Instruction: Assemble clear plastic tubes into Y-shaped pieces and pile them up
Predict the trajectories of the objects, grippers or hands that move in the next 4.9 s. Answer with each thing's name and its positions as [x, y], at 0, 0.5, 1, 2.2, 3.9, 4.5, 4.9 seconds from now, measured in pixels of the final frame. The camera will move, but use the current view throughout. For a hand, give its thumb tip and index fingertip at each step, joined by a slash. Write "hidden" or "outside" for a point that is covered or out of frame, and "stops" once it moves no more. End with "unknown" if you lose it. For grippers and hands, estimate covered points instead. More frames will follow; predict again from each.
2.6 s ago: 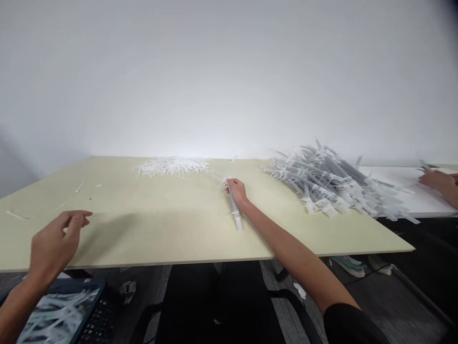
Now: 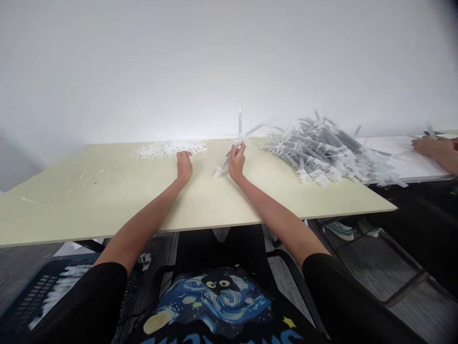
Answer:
clear Y-shaped plastic tube assembly: [233, 153] [225, 165] [222, 172] [224, 171] [224, 171] [222, 166] [220, 149]
left hand: [187, 154]/[191, 154] [199, 162]/[202, 164] [185, 165]/[188, 167] unknown
right hand: [234, 145]/[237, 139] [226, 156]/[228, 157] [222, 164]/[226, 168] unknown

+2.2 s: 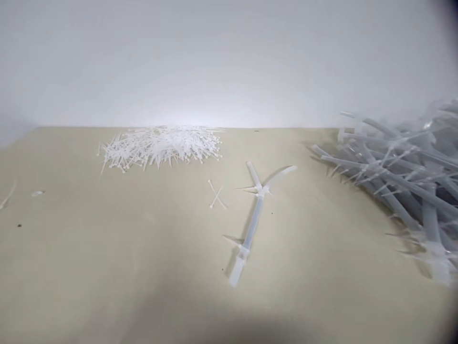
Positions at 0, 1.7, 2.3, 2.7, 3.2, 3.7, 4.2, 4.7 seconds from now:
clear Y-shaped plastic tube assembly: [255, 218] [255, 218] [251, 208] [255, 182] [270, 167] [274, 170] [276, 172] [264, 157]
small white zip tie: [218, 195] [218, 195] [215, 206] [216, 207] [214, 192] [228, 205] [233, 208] [231, 201]

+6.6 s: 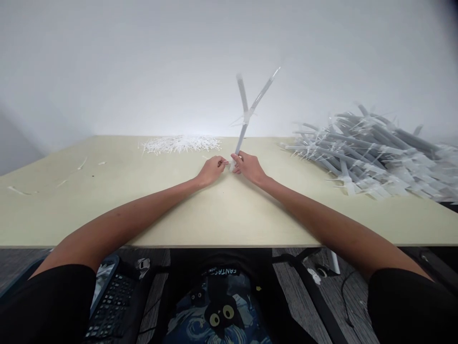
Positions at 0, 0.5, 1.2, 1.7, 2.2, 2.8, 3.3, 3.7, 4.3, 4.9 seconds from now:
clear Y-shaped plastic tube assembly: [244, 130] [238, 130] [244, 130] [233, 130] [241, 131] [237, 129] [241, 128] [243, 128] [244, 129] [248, 129]
right hand: [232, 154]/[233, 161] [230, 156]/[235, 164] [232, 155]/[230, 159] [228, 168]/[227, 161] [226, 165]/[231, 163] [232, 161]/[231, 160] stops

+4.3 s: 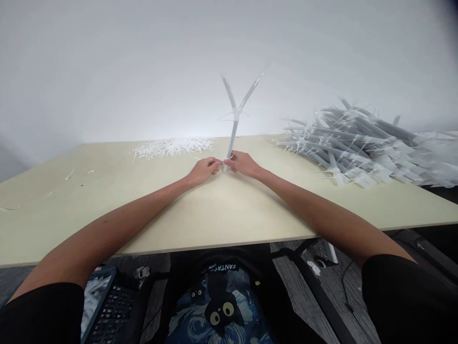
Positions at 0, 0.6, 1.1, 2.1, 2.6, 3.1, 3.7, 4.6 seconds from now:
left hand: [220, 163]/[222, 165] [219, 165]/[223, 165] [229, 175]/[226, 165] [221, 164]/[218, 169] [220, 165]/[220, 168] [220, 164]/[219, 170] [220, 164]/[219, 170] [215, 166]/[222, 168]

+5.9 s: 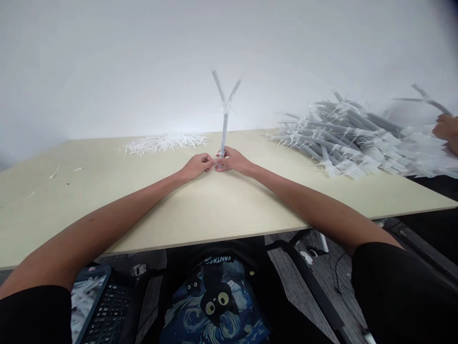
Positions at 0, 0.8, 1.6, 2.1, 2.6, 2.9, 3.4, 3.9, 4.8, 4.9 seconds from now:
right hand: [216, 161]/[219, 155] [218, 157]/[219, 156] [218, 157]/[220, 155] [218, 154]/[220, 155] stops

